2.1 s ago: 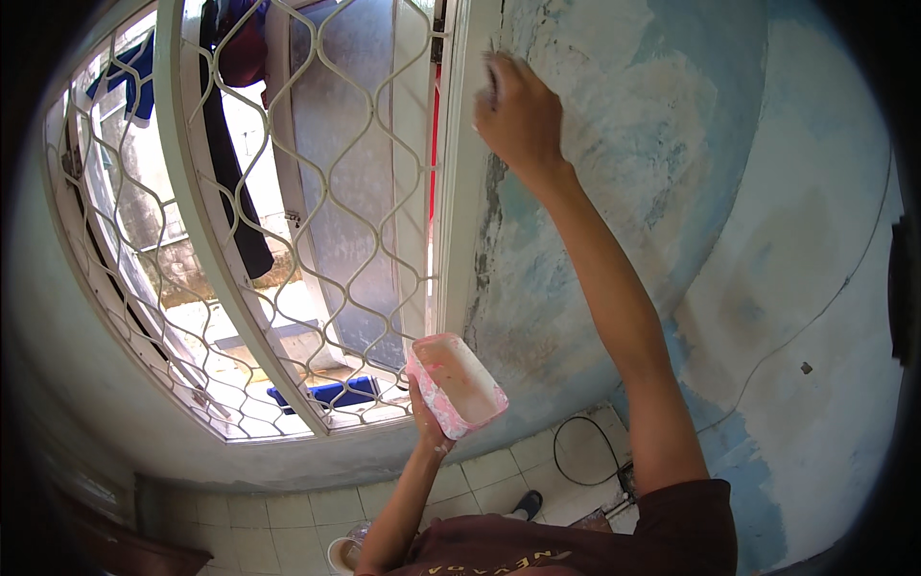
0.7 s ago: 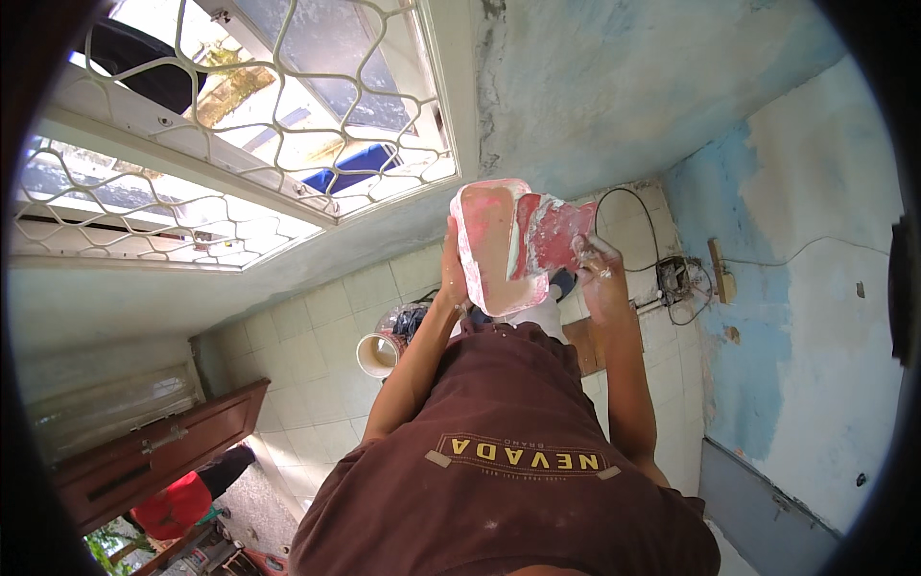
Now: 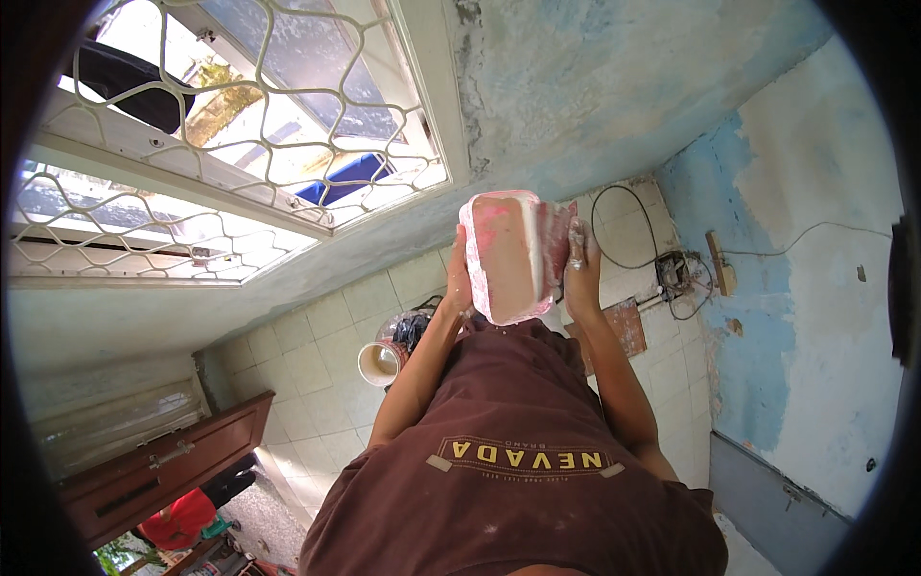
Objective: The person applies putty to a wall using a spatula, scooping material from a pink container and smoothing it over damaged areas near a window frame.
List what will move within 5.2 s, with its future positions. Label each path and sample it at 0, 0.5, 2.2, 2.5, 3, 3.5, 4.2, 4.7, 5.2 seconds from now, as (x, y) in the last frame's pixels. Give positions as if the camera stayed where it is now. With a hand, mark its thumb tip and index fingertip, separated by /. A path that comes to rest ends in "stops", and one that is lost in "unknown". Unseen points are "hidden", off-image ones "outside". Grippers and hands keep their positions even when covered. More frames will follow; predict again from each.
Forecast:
pink plastic putty container: (505, 256) (510, 266) (499, 252) (491, 239) (477, 234) (488, 213) (456, 204) (447, 198) (445, 199)
red putty spatula: (555, 240) (547, 232) (544, 206) (567, 202) (534, 220) (555, 179) hidden hidden hidden
left hand: (457, 227)/(497, 220) (466, 231)/(506, 224) (463, 231)/(491, 224) (443, 228)/(482, 216) (432, 222)/(468, 200) (429, 205)/(470, 180) (387, 204)/(433, 167) (377, 199)/(423, 159) (380, 194)/(427, 158)
right hand: (575, 227)/(562, 225) (575, 216)/(570, 227) (561, 223)/(574, 216) (559, 230)/(574, 216) (562, 218)/(569, 197) (580, 217)/(574, 206) unknown

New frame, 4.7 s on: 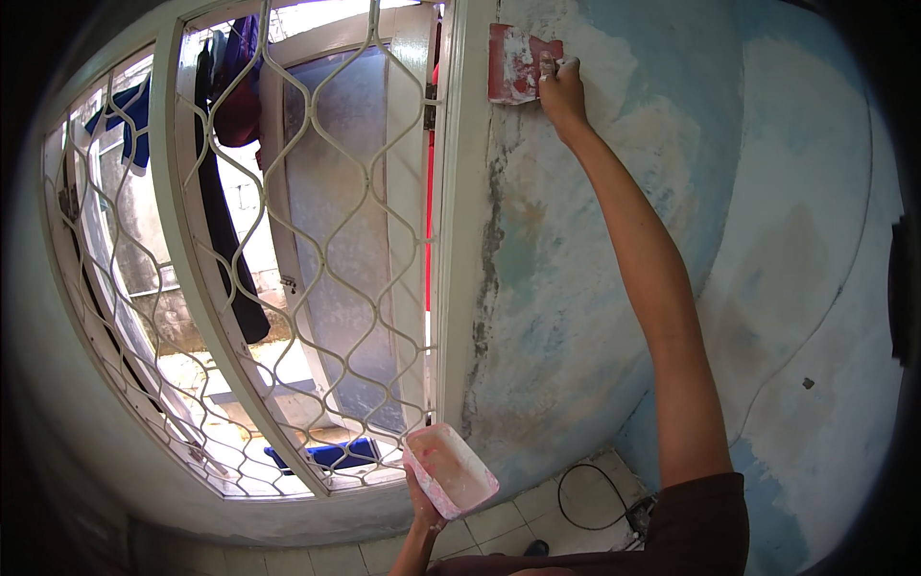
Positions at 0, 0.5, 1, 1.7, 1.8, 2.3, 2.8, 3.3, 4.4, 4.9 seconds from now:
pink plastic putty container: (450, 469) (449, 470) (455, 478) (455, 485) (459, 486) (458, 487) (458, 488) (459, 492) (465, 490) (476, 493)
red putty spatula: (521, 65) (575, 48) (485, 86) (510, 72) (516, 128) (516, 92) (579, 56) (527, 115) (507, 194) (454, 133)
left hand: (403, 464)/(434, 443) (405, 460)/(436, 442) (410, 469)/(442, 453) (411, 479)/(442, 461) (413, 480)/(442, 461) unknown
right hand: (541, 57)/(556, 66) (593, 46)/(607, 42) (503, 117)/(491, 94) (539, 73)/(513, 58) (543, 129)/(516, 118) (536, 74)/(539, 84) (572, 59)/(583, 41) (525, 118)/(520, 91) (527, 204)/(508, 179) (459, 157)/(456, 137)

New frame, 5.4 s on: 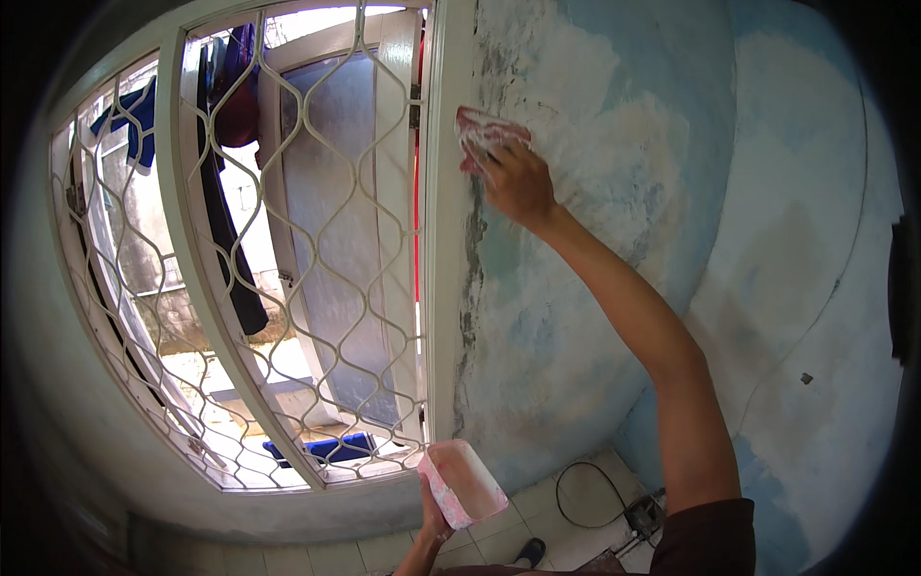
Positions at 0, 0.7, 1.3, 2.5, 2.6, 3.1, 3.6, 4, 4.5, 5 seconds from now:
red putty spatula: (486, 137) (514, 76) (486, 65) (531, 167) (525, 127) (522, 123) (516, 105) (483, 204) (465, 160) (473, 156)
right hand: (488, 162)/(474, 140) (523, 64)/(531, 68) (481, 66)/(497, 68) (522, 180)/(517, 150) (511, 148)/(514, 126) (507, 147)/(511, 130) (517, 125)/(513, 101) (500, 223)/(485, 201) (468, 180)/(473, 167) (486, 188)/(477, 158)

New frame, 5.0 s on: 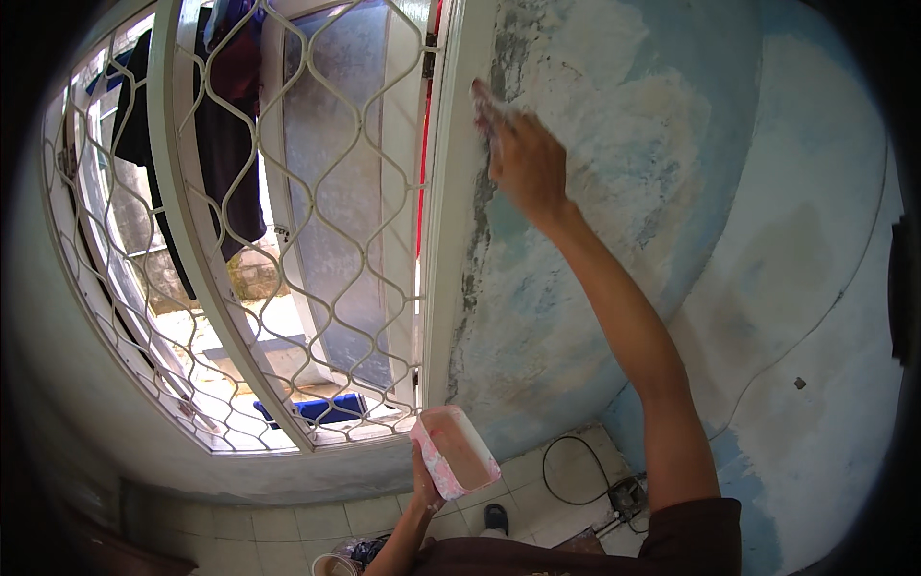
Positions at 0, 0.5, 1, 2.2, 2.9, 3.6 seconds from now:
pink plastic putty container: (455, 451) (459, 450) (450, 450) (454, 425) (457, 429) (449, 440)
red putty spatula: (486, 111) (476, 109) (479, 124) (506, 36) (509, 100) (441, 134)
left hand: (412, 440)/(446, 426) (415, 436)/(453, 422) (409, 439)/(445, 428) (411, 416)/(443, 399) (414, 421)/(445, 407) (405, 429)/(437, 415)
right hand: (498, 145)/(491, 113) (469, 133)/(485, 112) (480, 145)/(485, 126) (530, 62)/(498, 54) (533, 122)/(497, 114) (438, 157)/(444, 127)

